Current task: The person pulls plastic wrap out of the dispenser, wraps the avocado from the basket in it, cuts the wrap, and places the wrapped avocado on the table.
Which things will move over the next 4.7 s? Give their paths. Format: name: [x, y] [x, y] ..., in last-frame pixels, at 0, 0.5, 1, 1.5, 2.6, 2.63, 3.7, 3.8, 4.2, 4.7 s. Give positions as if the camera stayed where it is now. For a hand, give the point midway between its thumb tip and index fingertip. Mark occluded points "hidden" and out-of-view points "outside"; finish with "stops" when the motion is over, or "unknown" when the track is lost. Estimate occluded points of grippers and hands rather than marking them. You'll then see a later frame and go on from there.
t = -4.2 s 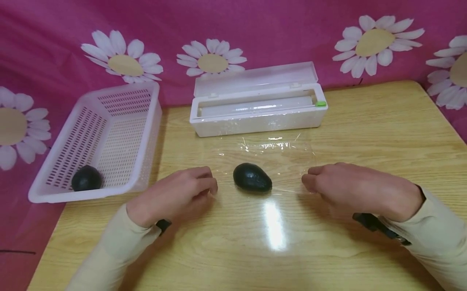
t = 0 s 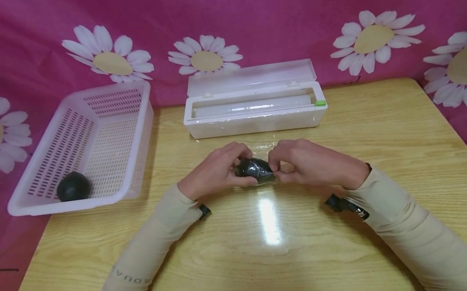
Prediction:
dark green avocado: [255, 171] [256, 170] [257, 170] [256, 168] [256, 161] [256, 161] [256, 159] [256, 159] [253, 154] [253, 150]
clear plastic wrap sheet: [258, 154] [257, 154] [256, 154] [256, 151] [255, 146] [255, 146] [255, 146] [255, 146] [255, 142] [257, 141]
left hand: [256, 170] [254, 167] [255, 162] [252, 158] [242, 158] [242, 158] [243, 156] [245, 154] [253, 159] [253, 152]
right hand: [278, 173] [268, 166] [264, 169] [263, 168] [266, 160] [267, 159] [268, 150] [268, 152] [269, 152] [275, 151]

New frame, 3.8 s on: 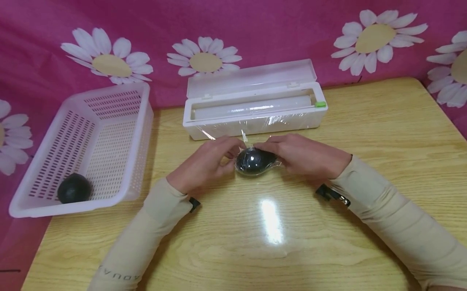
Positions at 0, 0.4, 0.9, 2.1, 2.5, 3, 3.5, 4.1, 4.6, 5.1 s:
dark green avocado: [255, 161] [252, 156] [252, 152] [252, 152] [253, 151] [254, 148] [254, 146] [253, 148] stops
clear plastic wrap sheet: [254, 147] [254, 144] [256, 142] [257, 142] [259, 141] [257, 139] [258, 137] [262, 137] [266, 139] [266, 139]
left hand: [244, 156] [252, 161] [252, 153] [253, 153] [254, 152] [257, 147] [254, 148] [256, 146] [259, 124] [269, 108]
right hand: [267, 153] [268, 153] [275, 153] [278, 149] [273, 148] [271, 149] [272, 142] [305, 108] [316, 102] [314, 111]

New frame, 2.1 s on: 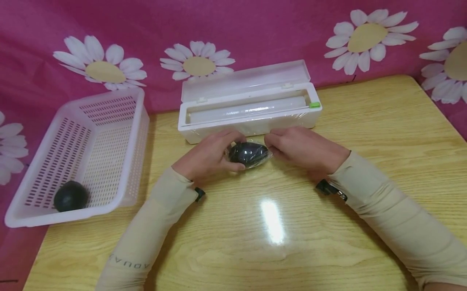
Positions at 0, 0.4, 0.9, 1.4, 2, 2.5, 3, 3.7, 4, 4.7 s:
left hand: [248, 155] [249, 153] [252, 149] [249, 150] [251, 148] [253, 126] [263, 110] [286, 104] [293, 106] [317, 109]
right hand: [274, 151] [269, 149] [267, 150] [267, 143] [298, 109] [310, 102] [308, 112] [310, 110] [312, 111] [317, 113]

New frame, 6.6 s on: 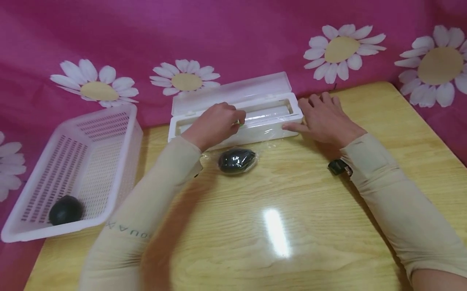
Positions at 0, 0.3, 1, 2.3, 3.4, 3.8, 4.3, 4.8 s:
green slide cutter: [239, 122] [226, 125] [188, 132] [171, 135] stops
left hand: [243, 125] [230, 127] [198, 135] [191, 149] [217, 157] [221, 160] [224, 165] [231, 161]
right hand: [293, 120] [293, 121] [293, 121] [292, 118] [263, 159] [256, 163] [256, 160] [254, 159]

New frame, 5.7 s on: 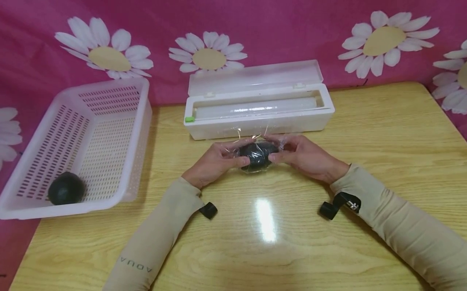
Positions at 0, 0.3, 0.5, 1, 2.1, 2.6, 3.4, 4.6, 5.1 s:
left hand: [254, 150] [254, 148] [255, 149] [257, 149] [254, 157] [260, 168] [257, 168] [249, 150] [254, 156]

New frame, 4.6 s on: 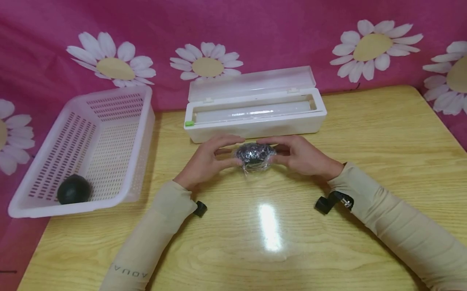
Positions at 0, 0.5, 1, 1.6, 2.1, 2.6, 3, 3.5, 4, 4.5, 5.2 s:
dark green avocado: [255, 154] [256, 153] [257, 159] [256, 165] [253, 161] [253, 158] [253, 157] [254, 155] [255, 154] [252, 155] [257, 151]
left hand: [246, 152] [250, 157] [255, 153] [257, 160] [254, 158] [255, 146] [257, 160] [257, 154] [255, 154] [256, 154] [253, 151]
right hand: [264, 151] [263, 149] [265, 153] [265, 154] [263, 158] [262, 166] [264, 166] [268, 160] [269, 154] [267, 153] [270, 149]

